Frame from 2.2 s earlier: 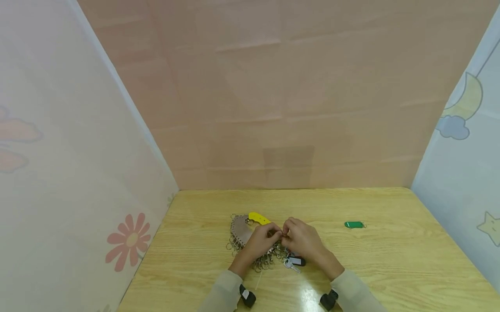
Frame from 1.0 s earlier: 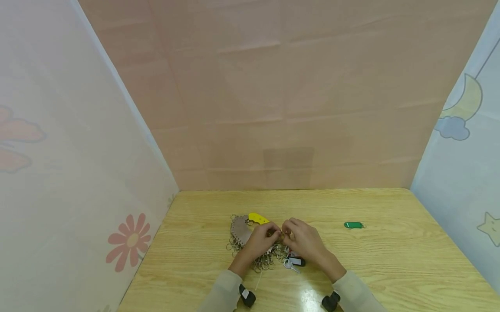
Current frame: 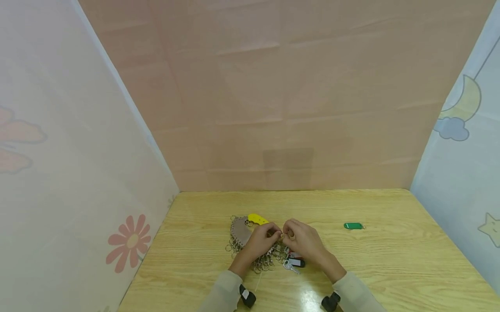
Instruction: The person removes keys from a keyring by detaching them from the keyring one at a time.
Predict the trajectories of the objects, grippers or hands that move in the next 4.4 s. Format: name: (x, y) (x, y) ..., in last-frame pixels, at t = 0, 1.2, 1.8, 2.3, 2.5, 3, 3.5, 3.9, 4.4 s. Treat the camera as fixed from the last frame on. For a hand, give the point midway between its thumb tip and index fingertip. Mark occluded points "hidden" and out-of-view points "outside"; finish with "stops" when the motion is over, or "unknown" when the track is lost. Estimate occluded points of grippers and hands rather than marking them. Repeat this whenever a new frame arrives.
key with yellow tag: (287, 235) (285, 236) (284, 236) (283, 237) (284, 237) (288, 234) (293, 231) (300, 227) (310, 223)
right hand: (290, 239) (289, 241) (288, 241) (289, 241) (290, 239) (293, 235) (299, 230) (307, 226) (319, 222)

